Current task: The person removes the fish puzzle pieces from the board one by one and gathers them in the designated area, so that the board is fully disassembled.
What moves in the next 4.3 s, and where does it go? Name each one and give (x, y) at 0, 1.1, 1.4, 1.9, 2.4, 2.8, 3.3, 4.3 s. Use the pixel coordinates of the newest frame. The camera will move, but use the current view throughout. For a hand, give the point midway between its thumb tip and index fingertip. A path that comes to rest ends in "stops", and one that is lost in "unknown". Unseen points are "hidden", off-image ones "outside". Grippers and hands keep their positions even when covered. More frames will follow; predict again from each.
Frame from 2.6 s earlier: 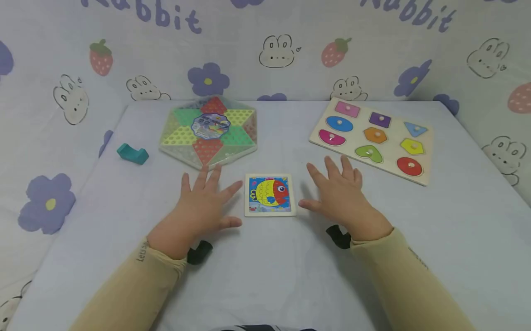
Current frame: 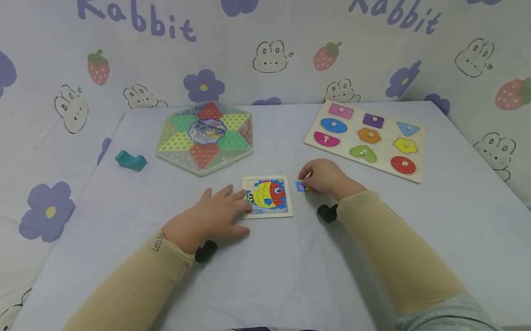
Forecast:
yellow, red and blue fish-back puzzle piece: (266, 186) (262, 185) (262, 185) (262, 184) (285, 175) (318, 185) (319, 185) hidden
right hand: (302, 182) (268, 184) (269, 185) (269, 183) (291, 170) (321, 177) (323, 180) (282, 183)

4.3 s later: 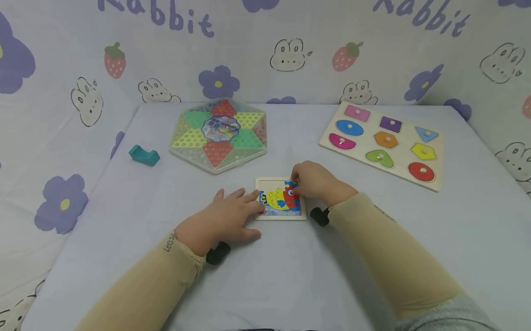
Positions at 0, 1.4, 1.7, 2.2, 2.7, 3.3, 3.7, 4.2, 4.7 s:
red and blue fish-eye puzzle piece: (292, 187) (354, 188) stops
blue and yellow fish-tail puzzle piece: (265, 197) (265, 197) (265, 197) (265, 197) (265, 197) (264, 197) (303, 188) (319, 206) (319, 206)
right hand: (295, 186) (353, 188) (352, 186) (290, 190) (273, 195) (274, 193) (306, 183) (322, 198) (322, 196)

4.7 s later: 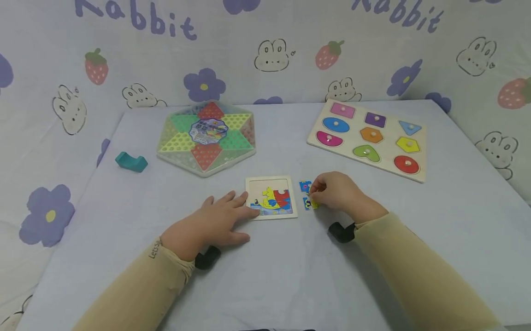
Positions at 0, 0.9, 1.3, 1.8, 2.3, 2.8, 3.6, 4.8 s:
yellow fish-body puzzle piece: (270, 197) (269, 195) (269, 195) (268, 194) (268, 192) (304, 187) (330, 200) hidden
right hand: (312, 193) (275, 196) (275, 195) (273, 194) (274, 194) (307, 188) (332, 202) (285, 194)

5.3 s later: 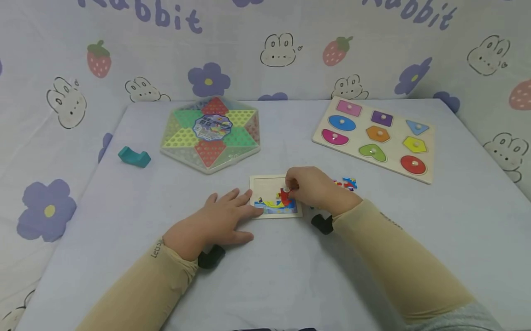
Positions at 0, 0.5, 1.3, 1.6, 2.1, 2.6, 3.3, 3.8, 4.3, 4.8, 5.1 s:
red fish-mouth puzzle piece: (286, 194) (324, 188) (355, 200) stops
pale blue corner puzzle piece: (261, 204) (261, 204) (261, 204) (261, 204) (261, 204) (260, 208) (312, 215) (319, 222) stops
right hand: (291, 191) (326, 182) (348, 190) (302, 195) (268, 205) (267, 204) (318, 206) (321, 214) (295, 202) (280, 205) (280, 204)

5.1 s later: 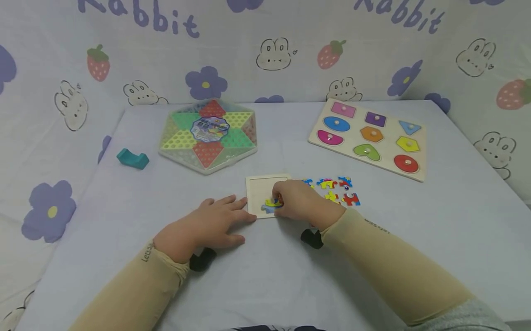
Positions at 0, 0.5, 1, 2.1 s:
yellow and blue fish-belly puzzle piece: (271, 205) (280, 199) (334, 212) (336, 219)
right hand: (277, 204) (285, 198) (335, 211) (324, 203)

